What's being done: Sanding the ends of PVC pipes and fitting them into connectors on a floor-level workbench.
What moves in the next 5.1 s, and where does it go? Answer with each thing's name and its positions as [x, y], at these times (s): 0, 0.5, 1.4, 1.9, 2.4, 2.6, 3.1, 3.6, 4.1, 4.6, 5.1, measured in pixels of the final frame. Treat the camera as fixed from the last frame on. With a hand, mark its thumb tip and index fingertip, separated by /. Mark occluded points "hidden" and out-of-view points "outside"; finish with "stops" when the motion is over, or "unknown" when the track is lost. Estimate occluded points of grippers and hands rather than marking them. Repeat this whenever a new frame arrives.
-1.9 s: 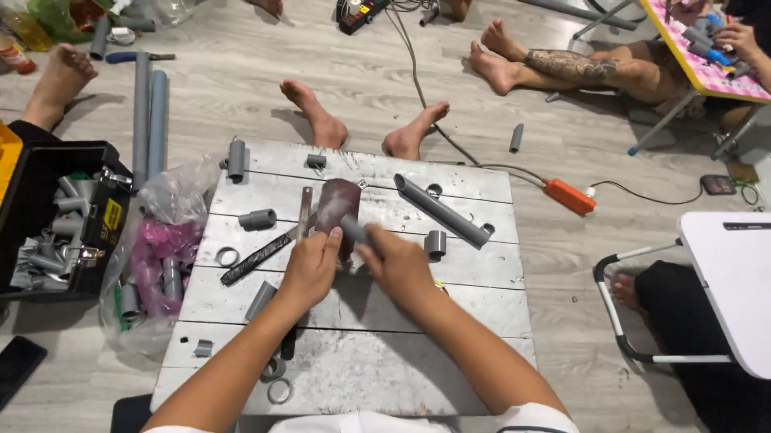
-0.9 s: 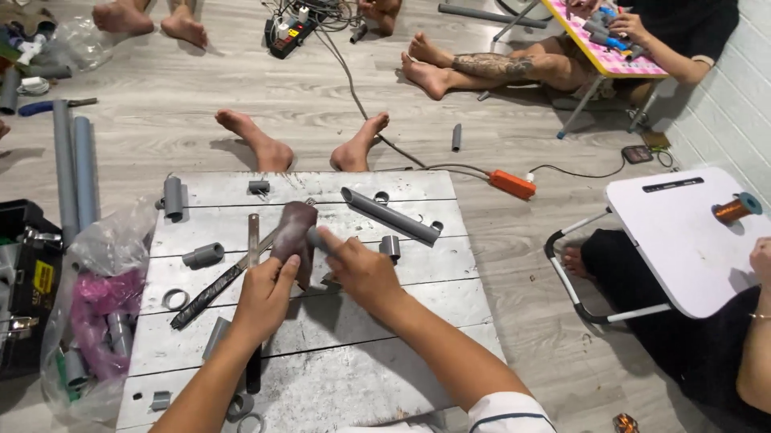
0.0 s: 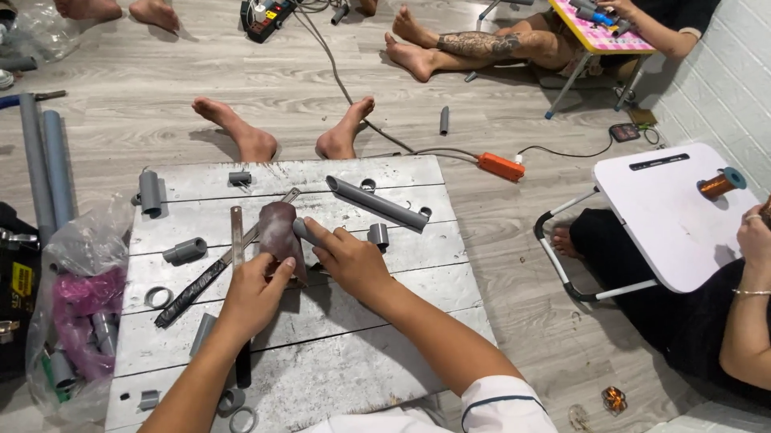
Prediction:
short grey PVC pipe: [307, 232] [295, 242] [291, 248] [293, 244] [286, 254] [284, 255] [283, 255] [285, 251] [289, 245] stops
right hand: [317, 250]/[305, 218] [307, 257]/[294, 228] [308, 264]/[292, 235] [308, 259]/[296, 230] [301, 269]/[286, 239] [298, 272]/[283, 242] [298, 273]/[283, 243] [299, 269]/[283, 239] [302, 264]/[288, 233] stops

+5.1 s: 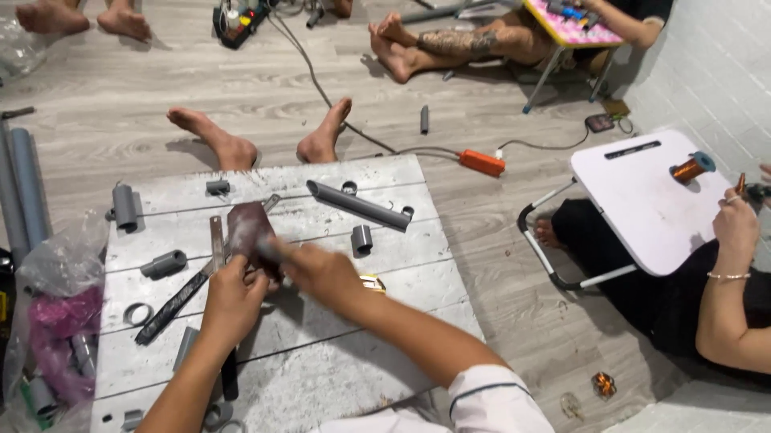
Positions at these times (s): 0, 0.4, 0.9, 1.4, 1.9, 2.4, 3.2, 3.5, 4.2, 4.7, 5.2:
right hand: [285, 267]/[272, 240] [286, 270]/[268, 241] [283, 272]/[265, 242] [284, 269]/[267, 239] [287, 267]/[271, 237] [284, 266]/[274, 243] [282, 280]/[265, 250] [286, 270]/[271, 240] [283, 279]/[265, 250] [285, 269]/[268, 239] [280, 280]/[262, 252]

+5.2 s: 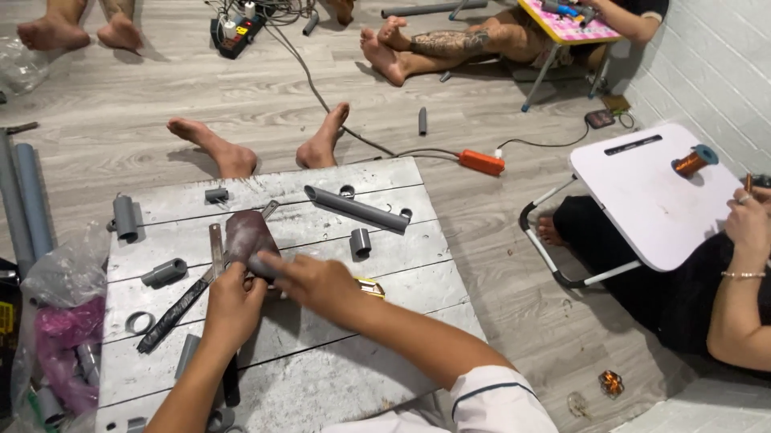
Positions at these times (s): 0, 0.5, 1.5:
short grey PVC pipe: [261, 266] [261, 260] [263, 245]
right hand: [278, 284]/[259, 256] [280, 279]/[262, 249] [279, 267]/[263, 235]

